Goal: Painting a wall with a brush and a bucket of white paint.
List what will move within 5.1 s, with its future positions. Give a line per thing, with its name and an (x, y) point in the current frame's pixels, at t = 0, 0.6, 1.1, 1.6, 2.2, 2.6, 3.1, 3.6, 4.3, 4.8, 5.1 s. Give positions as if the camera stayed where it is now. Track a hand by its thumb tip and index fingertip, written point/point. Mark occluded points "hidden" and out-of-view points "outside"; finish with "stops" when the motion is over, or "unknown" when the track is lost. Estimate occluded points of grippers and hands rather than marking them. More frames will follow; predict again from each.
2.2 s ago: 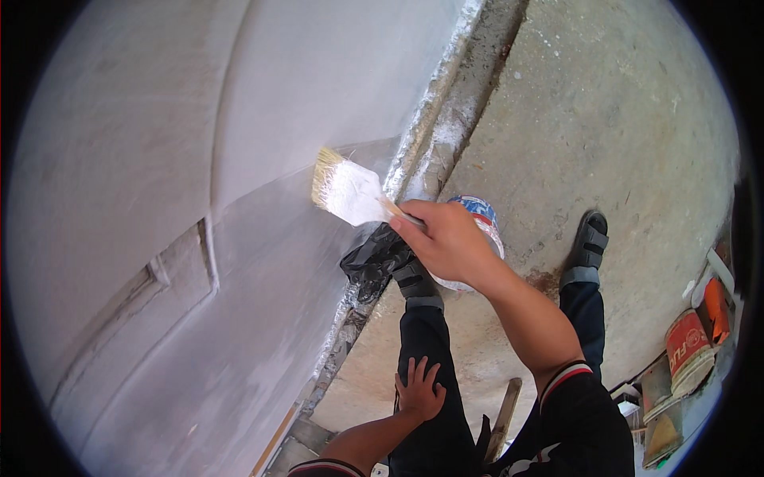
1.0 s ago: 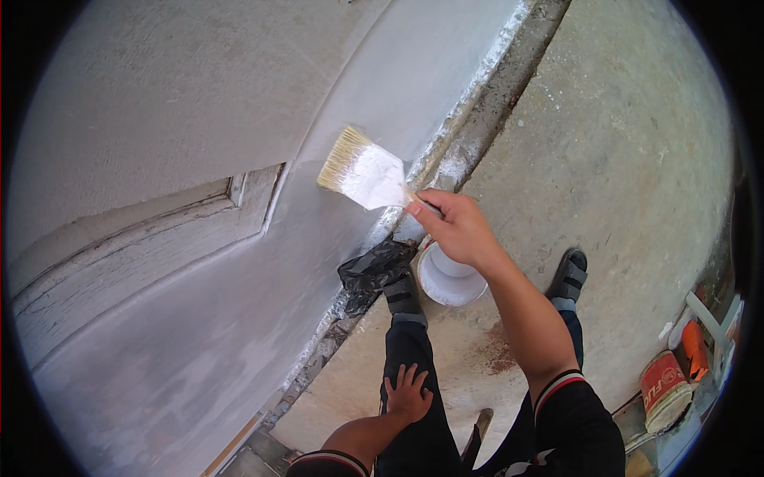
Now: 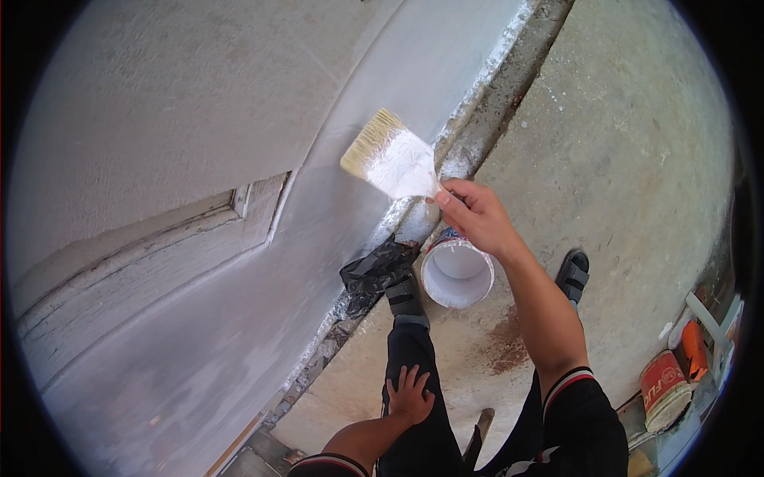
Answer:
wide paintbrush: (401, 165) (424, 162) (389, 171) (416, 166) (449, 262) (464, 272) (463, 264) (494, 232) (541, 191) (536, 204) (533, 203)
blue and white paint bucket: (457, 271) (457, 271) (457, 271) (457, 271) (457, 271) (457, 271) (457, 266) (504, 236) (551, 198) (537, 205) (534, 204)
right hand: (434, 195)/(427, 201) (445, 182)/(452, 187) (421, 197)/(418, 200) (428, 184)/(433, 190) (468, 284)/(469, 286) (466, 289)/(468, 294) (461, 276)/(463, 282) (503, 263)/(508, 253) (546, 221)/(545, 222) (537, 226)/(536, 227) (532, 226)/(531, 226)

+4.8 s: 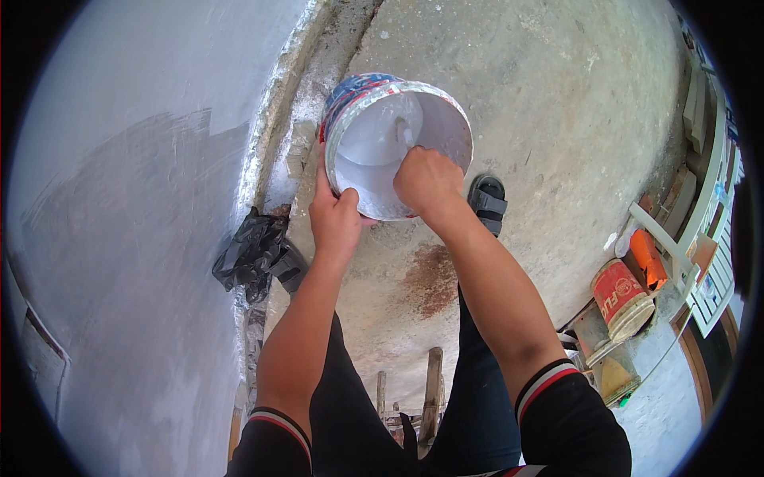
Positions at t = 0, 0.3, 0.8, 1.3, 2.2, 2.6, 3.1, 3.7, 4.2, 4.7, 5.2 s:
wide paintbrush: (407, 137) (408, 134) (401, 130) (391, 141) (400, 134) (366, 139) (373, 143) (377, 147) (373, 150) (401, 129) (397, 134)
blue and white paint bucket: (395, 147) (398, 141) (385, 138) stops
left hand: (351, 193)/(325, 150) (357, 184)/(331, 145) (352, 177)/(339, 152) (302, 294)/(278, 275) (316, 365)/(295, 339) (331, 359)/(318, 337) (331, 361)/(321, 341) (318, 361)/(307, 342) (333, 359)/(324, 342) unknown
right hand: (412, 168)/(415, 168) (409, 165)/(411, 164) (407, 161)/(408, 161) (412, 195)/(415, 166) (413, 169)/(417, 161) (389, 161)/(391, 157) (391, 164)/(393, 162) (394, 179)/(395, 175) (390, 175)/(394, 171) (402, 157)/(408, 155) (410, 152)/(417, 149)

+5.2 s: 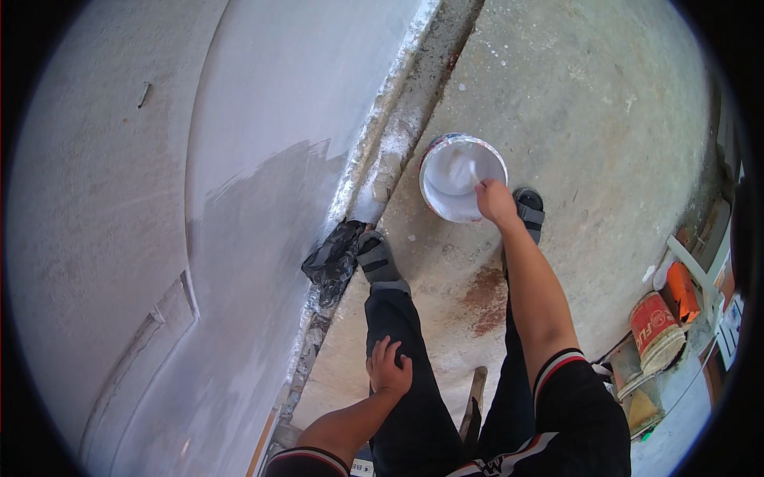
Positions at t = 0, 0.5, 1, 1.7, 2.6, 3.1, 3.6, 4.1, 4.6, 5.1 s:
wide paintbrush: (473, 174) (458, 178) (476, 169) (455, 175) (305, 181) (299, 183) (282, 192) (363, 145) (277, 196) (342, 146)
right hand: (483, 189)/(488, 187) (478, 189)/(481, 186) (477, 186)/(481, 187) (485, 205)/(478, 208) (354, 209)/(355, 200) (351, 204)/(354, 199) (343, 206)/(343, 197) (385, 165)/(393, 165) (338, 234)/(351, 235) (370, 167)/(371, 165)

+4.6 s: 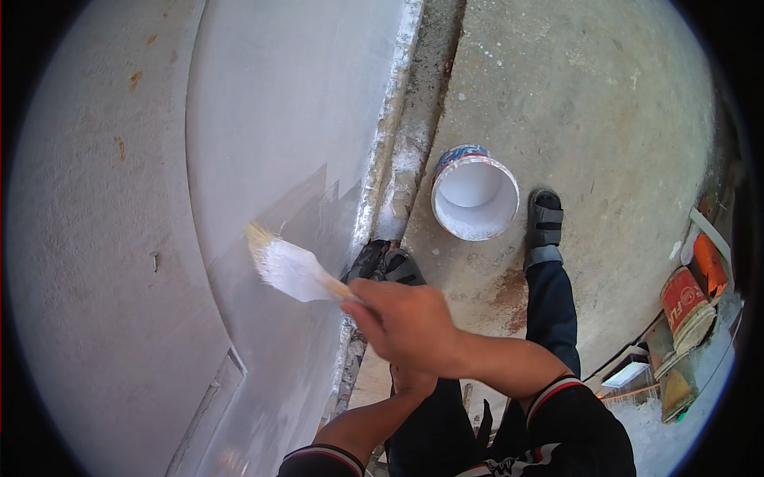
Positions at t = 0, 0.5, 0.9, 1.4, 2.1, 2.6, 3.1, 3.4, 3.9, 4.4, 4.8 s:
wide paintbrush: (296, 271) (353, 185) (363, 183) (365, 195) (383, 189) (389, 197) (383, 199) (374, 182) (383, 167) (383, 175) (359, 190)
left hand: (435, 361)/(426, 344) (427, 364)/(421, 346) (428, 365)/(422, 346) (423, 367)/(417, 348) (423, 370)/(410, 343) (429, 376)/(414, 351) (422, 375)/(408, 350) (422, 372)/(408, 347) (423, 370)/(408, 345) (418, 369)/(404, 344) (415, 370)/(401, 345)
right hand: (355, 298)/(367, 293) (382, 203)/(384, 199) (378, 201)/(385, 202) (388, 219)/(390, 218) (392, 205)/(397, 208) (396, 213)/(402, 215) (395, 213)/(400, 216) (386, 195)/(391, 196) (394, 181)/(402, 184) (398, 196)/(406, 199) (385, 202)/(392, 203)

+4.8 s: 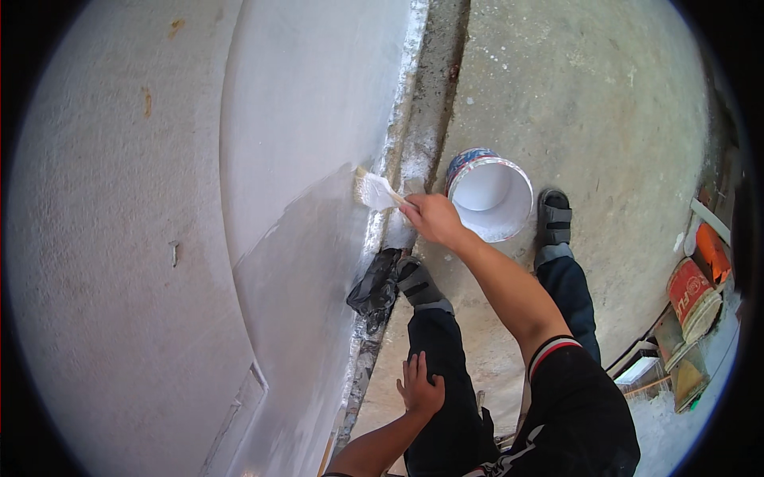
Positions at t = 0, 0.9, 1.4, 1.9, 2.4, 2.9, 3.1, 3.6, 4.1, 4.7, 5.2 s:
wide paintbrush: (378, 193) (375, 181) (411, 166) (385, 218) (446, 231) (545, 202) (555, 214) (535, 256) (503, 264) (483, 276) (482, 269)
blue and white paint bucket: (488, 196) (488, 196) (488, 196) (488, 196) (488, 196) (494, 196) (496, 194) (510, 245) (509, 280) (485, 293) (487, 281)
right hand: (405, 205)/(412, 206) (407, 197)/(414, 196) (422, 183)/(426, 184) (425, 237)/(427, 232) (483, 252)/(483, 250) (574, 231)/(568, 229) (582, 241)/(577, 236) (566, 274)/(560, 262) (517, 282)/(514, 277) (493, 292)/(491, 285) (488, 288)/(490, 278)

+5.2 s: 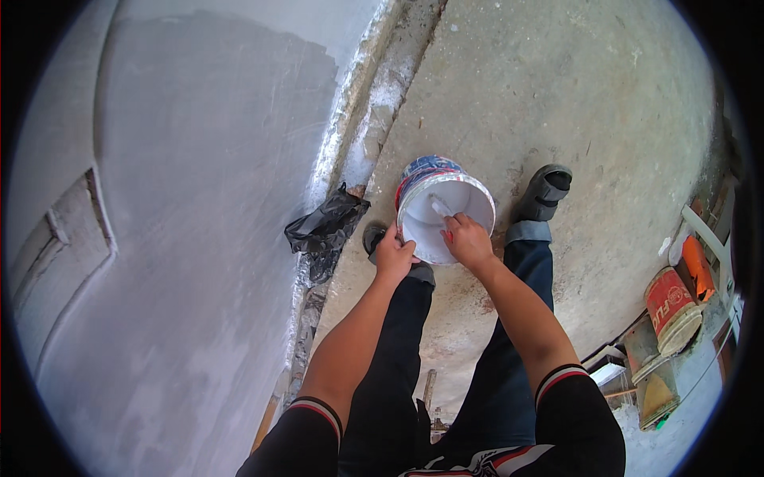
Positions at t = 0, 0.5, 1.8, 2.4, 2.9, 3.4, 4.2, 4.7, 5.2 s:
wide paintbrush: (442, 209) (466, 185) (516, 148) (517, 143) (505, 138) (506, 140) (511, 143) (504, 137) (508, 136)
blue and white paint bucket: (444, 212) (467, 187) (487, 145) stops
left hand: (414, 242)/(405, 215) (424, 231)/(409, 201) (448, 184)/(436, 166) (433, 246)/(405, 212) (439, 328)/(425, 295) (420, 340)/(401, 309) (422, 327)/(414, 296) (429, 327)/(420, 296) unknown
right hand: (447, 233)/(449, 222) (470, 213)/(466, 199) (543, 191)/(541, 166) (534, 194)/(535, 169) (513, 175)/(516, 155) (516, 172)/(519, 156) (515, 169)/(522, 158) (513, 160)/(518, 149) (516, 155)/(522, 145)

